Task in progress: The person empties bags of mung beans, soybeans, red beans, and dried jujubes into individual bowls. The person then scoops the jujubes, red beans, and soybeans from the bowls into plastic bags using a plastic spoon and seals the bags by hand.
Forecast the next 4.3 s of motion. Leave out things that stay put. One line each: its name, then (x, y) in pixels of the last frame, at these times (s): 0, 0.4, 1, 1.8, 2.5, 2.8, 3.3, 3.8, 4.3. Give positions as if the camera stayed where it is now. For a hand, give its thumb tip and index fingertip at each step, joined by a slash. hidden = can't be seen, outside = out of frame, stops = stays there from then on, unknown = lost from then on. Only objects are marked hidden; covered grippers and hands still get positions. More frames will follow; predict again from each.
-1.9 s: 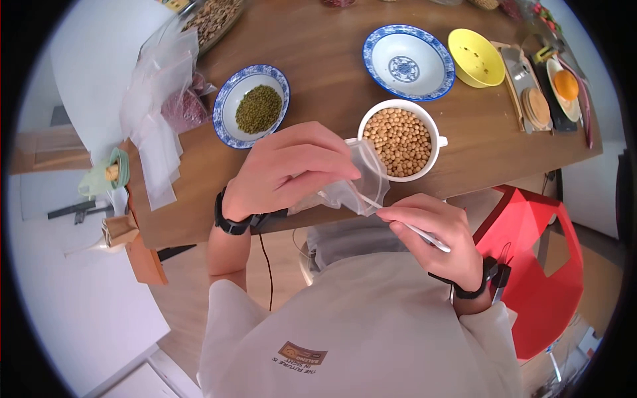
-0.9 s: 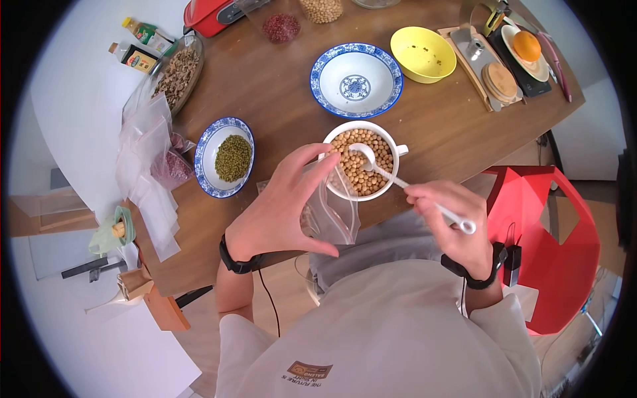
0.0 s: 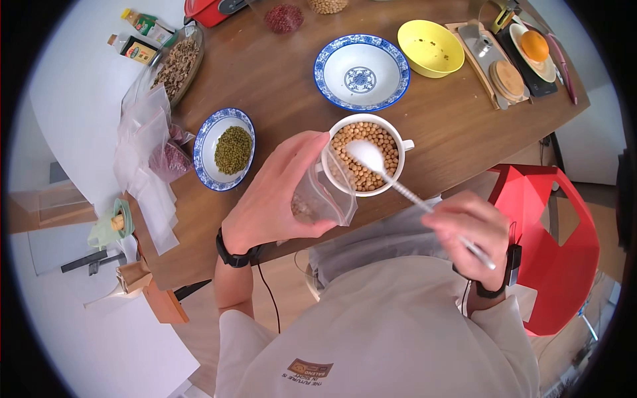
white plastic spoon: (412, 198) (409, 180) (388, 234) (416, 175) (410, 202) (409, 183) (420, 184) (417, 182) (409, 177)
left hand: (322, 224)/(326, 137) (342, 228)/(334, 136) (338, 229)/(328, 132) unknown
right hand: (431, 229)/(422, 219) (426, 201)/(418, 187) (406, 247)/(400, 240) (433, 191)/(428, 177) (427, 241)/(417, 228) (425, 206)/(417, 191) (454, 199)/(442, 189) (436, 217)/(426, 205) (429, 197)/(423, 183)

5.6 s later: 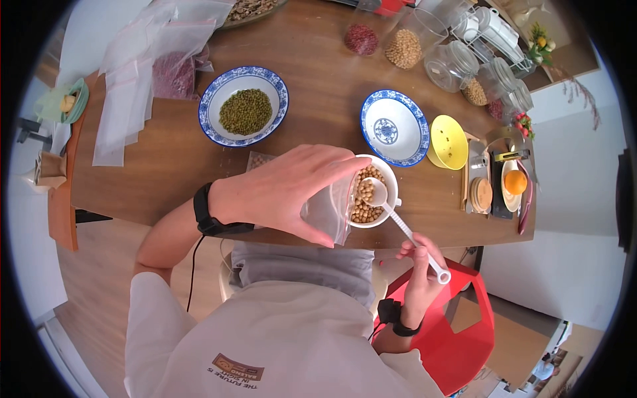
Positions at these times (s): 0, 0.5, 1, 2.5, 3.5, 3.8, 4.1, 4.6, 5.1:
white plastic spoon: (404, 228) (361, 250) (391, 227) (406, 214) (399, 209) (397, 207) (399, 206) (403, 207) (405, 210)
clear zip bag with soybeans: (317, 205) (315, 205) hidden (319, 205) (309, 196) (310, 197) (311, 200) (302, 204) (301, 189)
right hand: (416, 247)/(411, 236) (373, 278)/(369, 270) (398, 248)/(397, 238) (428, 227)/(417, 222) (415, 218)/(406, 209) (413, 217)/(403, 209) (418, 217)/(407, 209) stops

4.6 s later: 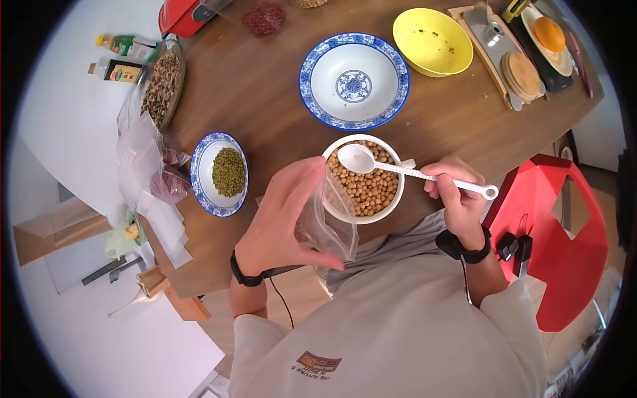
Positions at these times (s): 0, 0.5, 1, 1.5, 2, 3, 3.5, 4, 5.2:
white plastic spoon: (412, 172) (416, 176) (408, 174) (415, 176) (422, 177) (411, 207) (402, 208) (421, 186) (417, 188)
clear zip bag with soybeans: (318, 219) (310, 206) (227, 257) (287, 218) (304, 217) (310, 214) stops
left hand: (338, 267)/(323, 165) (308, 235)/(318, 231) (195, 286)/(194, 288) (272, 248)/(277, 243) (343, 258)/(315, 188) (335, 252)/(301, 168) (269, 214)/(248, 160) (216, 179)/(219, 178) (273, 195)/(273, 184)
right hand: (438, 173)/(424, 168) (436, 177)/(423, 173) (435, 177)/(421, 174) (438, 179)/(425, 173) (446, 178)/(431, 175) (438, 209)/(424, 209) (423, 226)/(405, 221) (468, 199)/(448, 192) (444, 203)/(435, 191)

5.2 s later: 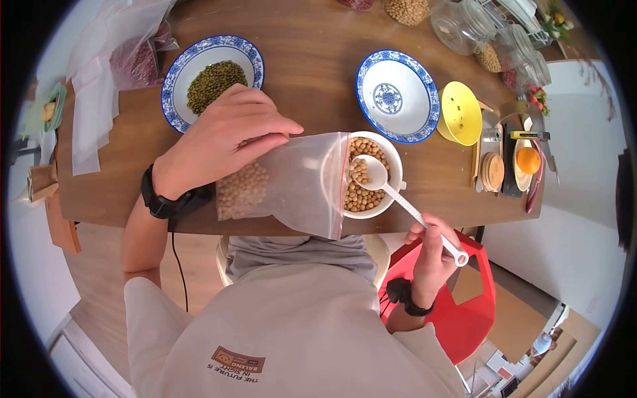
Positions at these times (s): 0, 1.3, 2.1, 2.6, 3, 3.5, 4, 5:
white plastic spoon: (408, 207) (405, 213) (405, 210) (403, 216) (366, 236) (394, 211) (365, 232) (404, 211)
right hand: (427, 227)/(421, 216) (429, 239)/(423, 225) (411, 235)/(410, 226) (425, 249)/(422, 232) (378, 267)/(373, 256) (403, 233)/(402, 224) (383, 259)/(379, 248) (425, 244)/(422, 228)

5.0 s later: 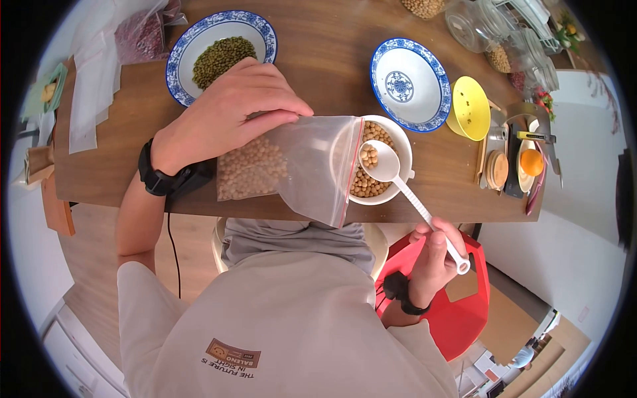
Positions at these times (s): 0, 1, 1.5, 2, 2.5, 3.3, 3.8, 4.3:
white plastic spoon: (413, 200) (398, 204) (384, 212) (421, 200) (410, 198) (420, 199) (410, 200) (358, 222)
right hand: (432, 234)/(430, 218) (409, 229)/(404, 220) (425, 252)/(413, 234) (430, 233)/(428, 221) (436, 227)/(427, 213) (425, 230)/(425, 219) (440, 231)/(427, 213) (369, 262)/(365, 243)

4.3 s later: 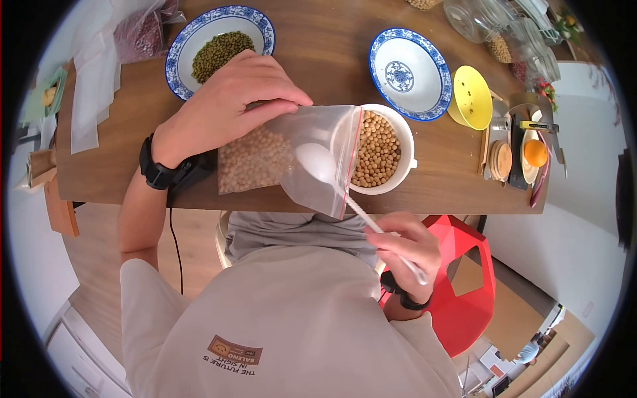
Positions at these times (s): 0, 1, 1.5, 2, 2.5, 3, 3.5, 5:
white plastic spoon: (360, 212) (409, 199) (429, 192) (406, 191) (359, 212) (402, 191) (415, 193) (377, 203)
right hand: (372, 252)/(368, 233) (450, 246)/(432, 222) (437, 227)/(433, 216) (422, 220)/(418, 205) (369, 253)/(367, 235) (413, 214)/(411, 204) (447, 232)/(436, 214) (401, 241)/(395, 221)

